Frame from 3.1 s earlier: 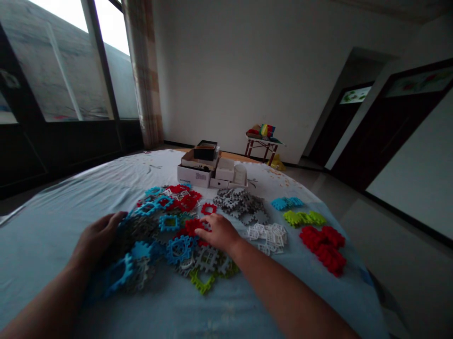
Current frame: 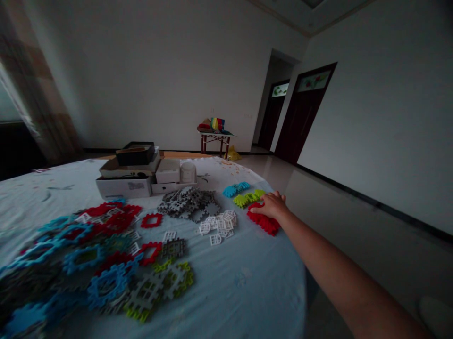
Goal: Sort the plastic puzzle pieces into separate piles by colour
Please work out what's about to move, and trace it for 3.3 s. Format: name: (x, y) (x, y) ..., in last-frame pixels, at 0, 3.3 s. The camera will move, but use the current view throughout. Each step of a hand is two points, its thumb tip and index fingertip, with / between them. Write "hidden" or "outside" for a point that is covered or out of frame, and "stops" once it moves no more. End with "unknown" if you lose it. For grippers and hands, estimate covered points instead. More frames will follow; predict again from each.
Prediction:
red square frame piece: (149, 252) (273, 224)
right hand: (251, 210)/(261, 202) (269, 224)/(271, 219)

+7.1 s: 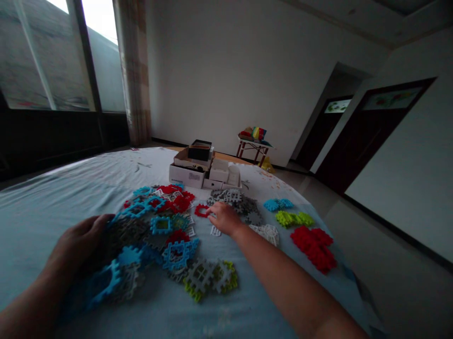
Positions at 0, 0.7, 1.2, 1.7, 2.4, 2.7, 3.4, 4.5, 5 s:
red square frame piece: (203, 211) (224, 225) (313, 224) hidden hidden hidden hidden hidden hidden
gray lattice puzzle piece: (201, 275) (201, 275) (201, 275) (201, 275) (200, 273) (204, 260) (222, 198) hidden hidden
gray window puzzle piece: (223, 276) (223, 276) (223, 276) (223, 276) (223, 276) (223, 276) (223, 276) (218, 244) (229, 193)
right hand: (210, 217)/(206, 214) (234, 216)/(230, 217) (325, 222)/(318, 222) (299, 223)/(293, 220) (254, 266)/(249, 268) (253, 264)/(247, 265) (252, 259)/(247, 261) stops

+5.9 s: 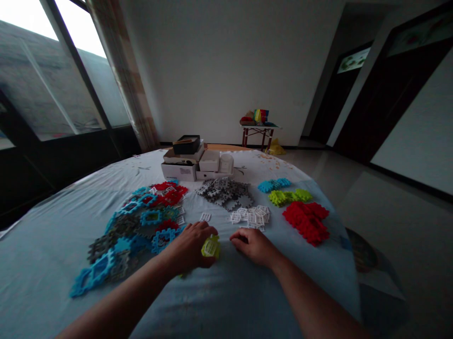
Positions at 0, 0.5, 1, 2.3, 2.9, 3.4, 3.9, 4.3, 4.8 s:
white window insert: (210, 246) hidden hidden (224, 201) hidden hidden hidden hidden hidden
solid green puzzle piece: (211, 248) (210, 230) (221, 237) (221, 267) (221, 267) (221, 267) (221, 266) (225, 256) (296, 184)
white window insert: (205, 217) (205, 217) (205, 217) hidden (204, 216) (219, 204) hidden hidden hidden
left hand: (210, 262)/(218, 238) (208, 242)/(210, 220) (217, 251)/(220, 227) (230, 206)/(227, 197) (204, 221)/(209, 211) (223, 208)/(223, 200) (213, 217)/(215, 211) (191, 238)/(195, 230) (193, 241)/(198, 233)
right hand: (233, 242)/(229, 242) (232, 241)/(230, 243) (223, 253)/(223, 227) (229, 250)/(227, 239) (231, 249)/(228, 240) (226, 264)/(225, 244) (221, 297)/(217, 244) (225, 278)/(218, 239) (297, 191)/(290, 177)

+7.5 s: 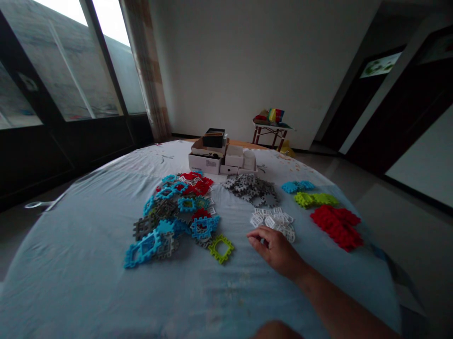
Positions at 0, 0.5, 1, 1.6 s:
green arch frame piece: (222, 250) (222, 250) (222, 250) (249, 220)
right hand: (252, 240)/(246, 240) (253, 240)/(246, 241) (244, 249)/(240, 241) (253, 235)/(252, 210)

